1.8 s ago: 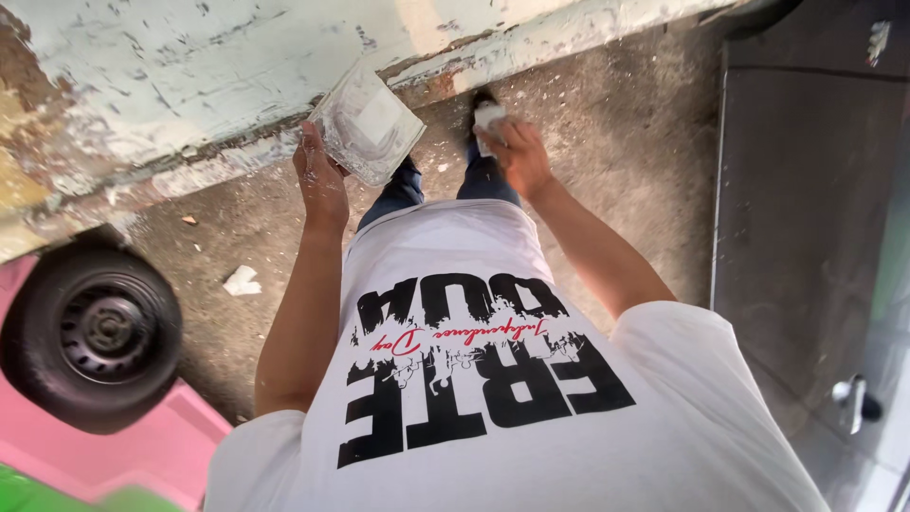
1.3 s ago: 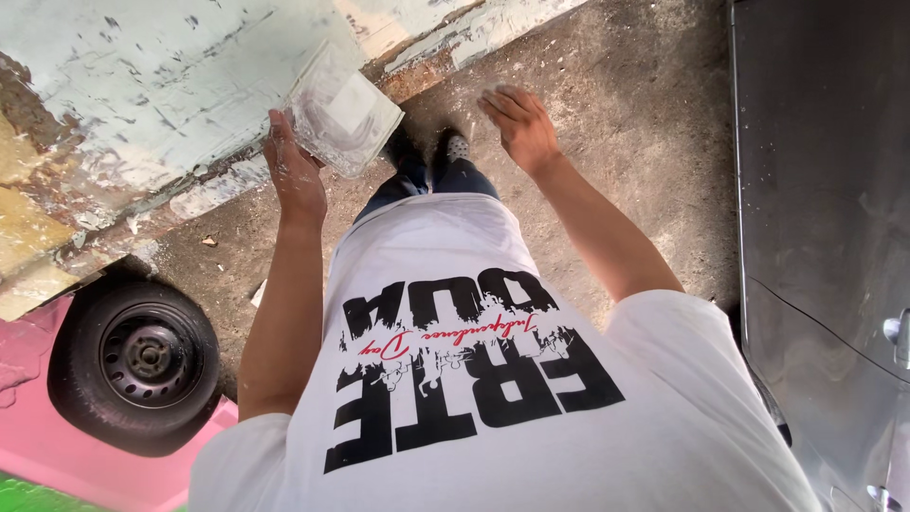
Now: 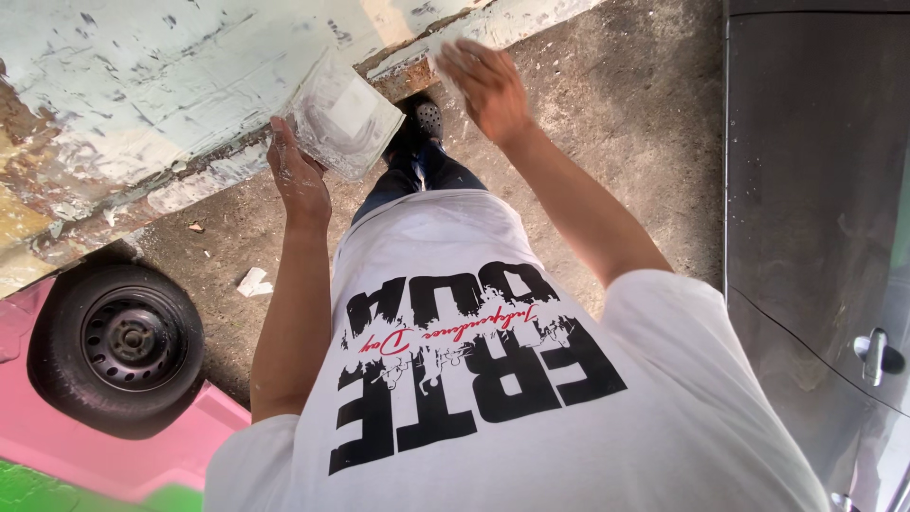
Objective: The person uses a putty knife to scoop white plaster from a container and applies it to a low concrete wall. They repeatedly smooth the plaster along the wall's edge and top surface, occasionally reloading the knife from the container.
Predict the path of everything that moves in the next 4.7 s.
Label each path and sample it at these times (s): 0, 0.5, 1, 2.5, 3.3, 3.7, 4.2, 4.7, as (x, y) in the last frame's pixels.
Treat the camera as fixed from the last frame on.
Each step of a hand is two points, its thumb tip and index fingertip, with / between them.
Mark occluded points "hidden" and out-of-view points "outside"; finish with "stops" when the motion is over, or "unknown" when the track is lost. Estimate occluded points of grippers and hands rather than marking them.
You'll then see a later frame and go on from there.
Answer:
square plastic mixing tray: (343, 115) (337, 117) (349, 107) (282, 79) (103, 102) (52, 21) outside outside
small flat putty spreader: (441, 63) (452, 71) (510, 123) (393, 52) (223, 57) outside (154, 16) (118, 13)
left hand: (277, 132)/(285, 111) (269, 127)/(292, 110) (273, 96)/(298, 78) (228, 100)/(235, 74) (160, 152)/(170, 140) (136, 103)/(137, 91) (117, 92)/(121, 93) (55, 104)/outside
right hand: (472, 70)/(439, 57) (476, 73)/(444, 65) (518, 139)/(502, 119) (405, 69)/(408, 67) (273, 83)/(274, 77) (268, 24)/(264, 14) (216, 55)/(227, 49) (168, 56)/(176, 18)

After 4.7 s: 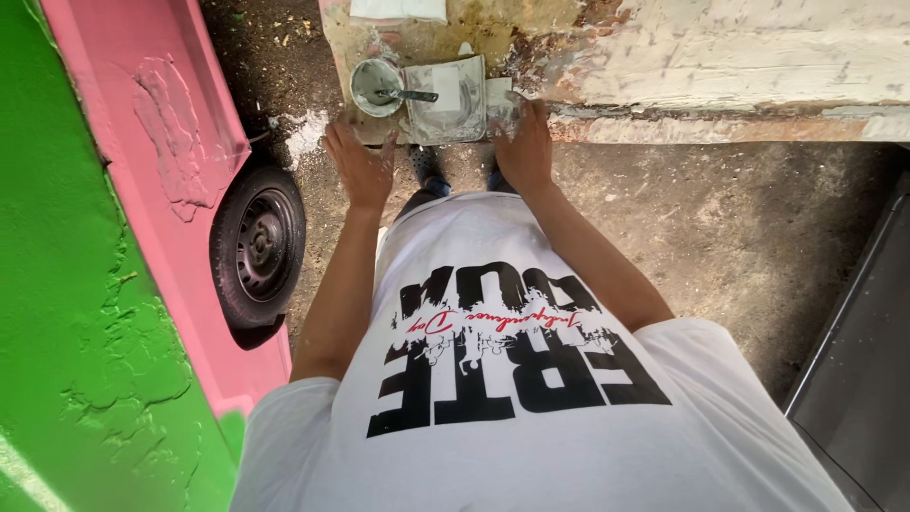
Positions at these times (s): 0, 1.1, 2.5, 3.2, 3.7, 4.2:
red can of putty: (377, 87) (395, 101) (413, 115) (412, 118) (421, 126) (434, 126)
thin dark metal scooping blade: (411, 95) (457, 132) (489, 96) (535, 108) (464, 148) (486, 132)
left hand: (399, 135)/(355, 107) (408, 96)/(378, 82) (437, 137)/(397, 86) (436, 139)/(402, 87) (444, 148)/(416, 89) (440, 155)/(428, 92)
right hand: (489, 123)/(510, 99) (484, 139)/(474, 128) (525, 102)/(516, 98) (544, 105)/(537, 106) (466, 146)/(456, 137) (494, 137)/(486, 129)

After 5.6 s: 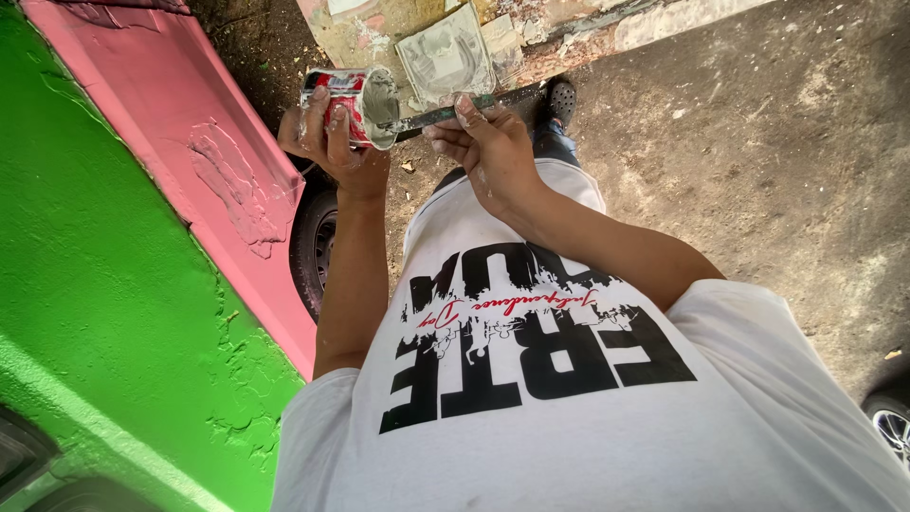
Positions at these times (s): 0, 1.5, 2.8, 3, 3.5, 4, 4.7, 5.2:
red can of putty: hidden (234, 131) (231, 147) (231, 131) (249, 115) (229, 109) (253, 114) (246, 117)
thin dark metal scooping blade: (462, 111) (492, 94) (457, 94) (449, 105) (451, 104) (492, 97) (492, 97) (404, 74)
left hand: (378, 99)/(347, 112) (419, 114)/(362, 74) (419, 106)/(377, 77) (403, 104)/(369, 89) (392, 99)/(367, 96) (392, 97)/(326, 77) (400, 100)/(337, 70) (398, 99)/(336, 68)
right hand: (468, 101)/(457, 118) (498, 100)/(483, 93) (472, 96)/(464, 90) (468, 96)/(458, 98) (470, 97)/(464, 104) (491, 101)/(474, 94) (489, 93)/(469, 77) (416, 87)/(413, 55)

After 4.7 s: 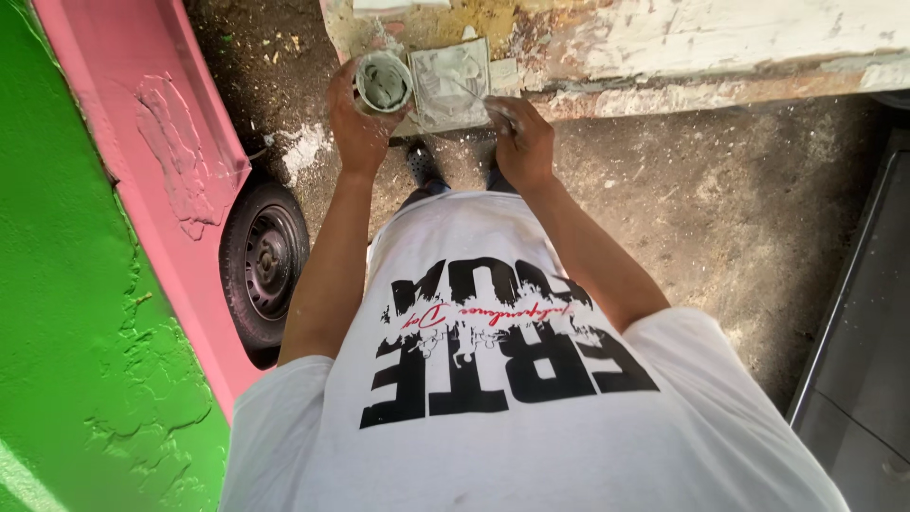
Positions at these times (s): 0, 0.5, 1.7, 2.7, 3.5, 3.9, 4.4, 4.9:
square plastic mixing tray: (451, 84) (451, 84) (472, 106) (603, 132) (669, 162) (686, 166) (700, 183) (731, 176)
small flat putty spreader: (503, 75) (503, 75) (531, 92) (662, 198) (679, 255) (708, 258) (704, 271) (709, 270)
red can of putty: (382, 82) (392, 84) (419, 378) stops
thin dark metal scooping blade: (506, 124) (425, 82) (443, 94) hidden hidden hidden hidden hidden
left hand: (416, 105)/(362, 60) (415, 104)/(364, 58) (452, 123)/(438, 115) (571, 69)/(594, 73) (669, 112)/(670, 126) (674, 124)/(679, 113) (700, 145)/(699, 129) (740, 138)/(733, 117)
right hand: (508, 120)/(494, 100) (439, 96)/(442, 66) (532, 102)/(529, 98) (665, 209)/(673, 203) (685, 263)/(680, 258) (704, 272)/(732, 266) (711, 283)/(718, 280) (728, 289)/(717, 275)

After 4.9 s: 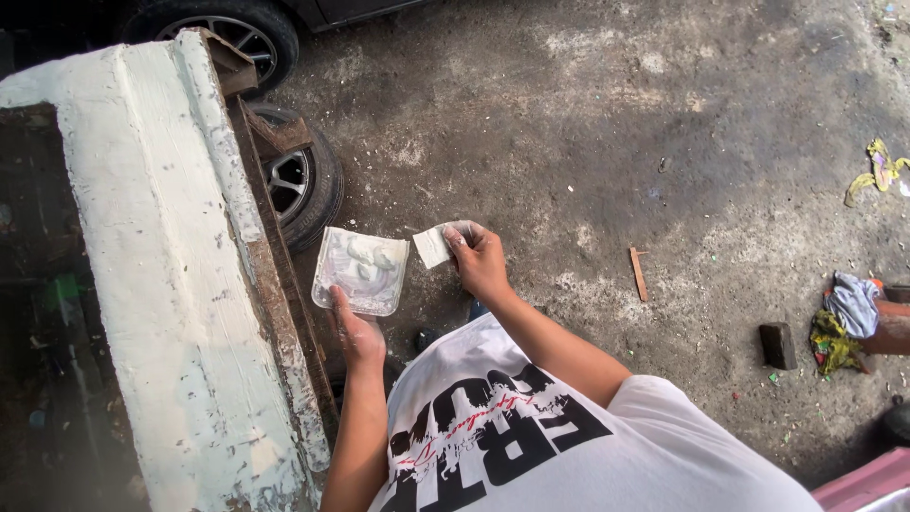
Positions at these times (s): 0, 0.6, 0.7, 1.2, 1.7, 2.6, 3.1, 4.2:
square plastic mixing tray: (361, 270) (386, 276) (385, 282) (381, 308) (395, 323) (401, 320) (403, 327) (408, 330)
small flat putty spreader: (437, 245) (443, 248) (438, 242) (399, 268) (399, 313) (419, 305) (424, 314) (391, 341)
left hand: (332, 289)/(332, 267) (365, 309)/(361, 282) (365, 317)/(365, 289) (384, 342)/(375, 324) (371, 346)/(371, 327) (375, 340)/(373, 328) (372, 344)/(377, 320) (382, 359)/(379, 338)
right hand: (447, 229)/(441, 235) (453, 255)/(437, 222) (451, 250)/(434, 226) (419, 267)/(410, 249) (410, 304)/(389, 320) (424, 305)/(401, 314) (412, 302)/(412, 327) (402, 312)/(420, 347)

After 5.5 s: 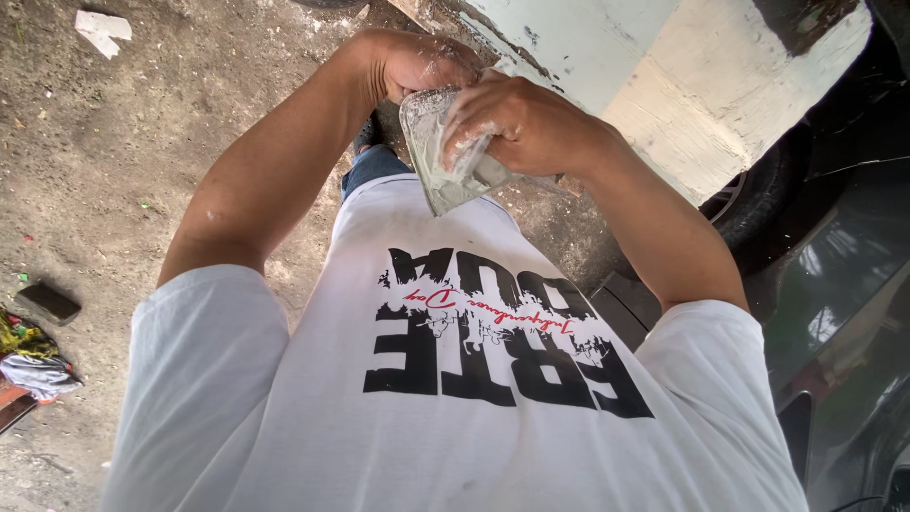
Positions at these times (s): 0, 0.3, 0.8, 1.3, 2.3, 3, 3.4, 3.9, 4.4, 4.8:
square plastic mixing tray: (452, 151) (454, 145) (459, 131) (474, 84) (477, 88) (430, 71) (409, 18) (400, 30) (394, 22) (389, 26)
small flat putty spreader: (471, 151) (492, 135) (523, 128) (549, 73) (499, 109) (524, 107) (549, 130) (541, 118) (534, 90) (521, 108)
left hand: (473, 91)/(478, 109) (472, 74)/(486, 70) (474, 73)/(481, 71) (463, 36)/(457, 33) (451, 50)/(420, 44) (402, 49)/(408, 59) outside outside outside outside
right hand: (479, 146)/(454, 168) (478, 115)/(470, 137) (530, 109)/(501, 135) (551, 71)/(536, 54) (501, 114)/(497, 100) (537, 120)/(532, 116) (549, 146)/(553, 138) (540, 137)/(540, 117) (536, 116)/(536, 85) (517, 134)/(518, 104)

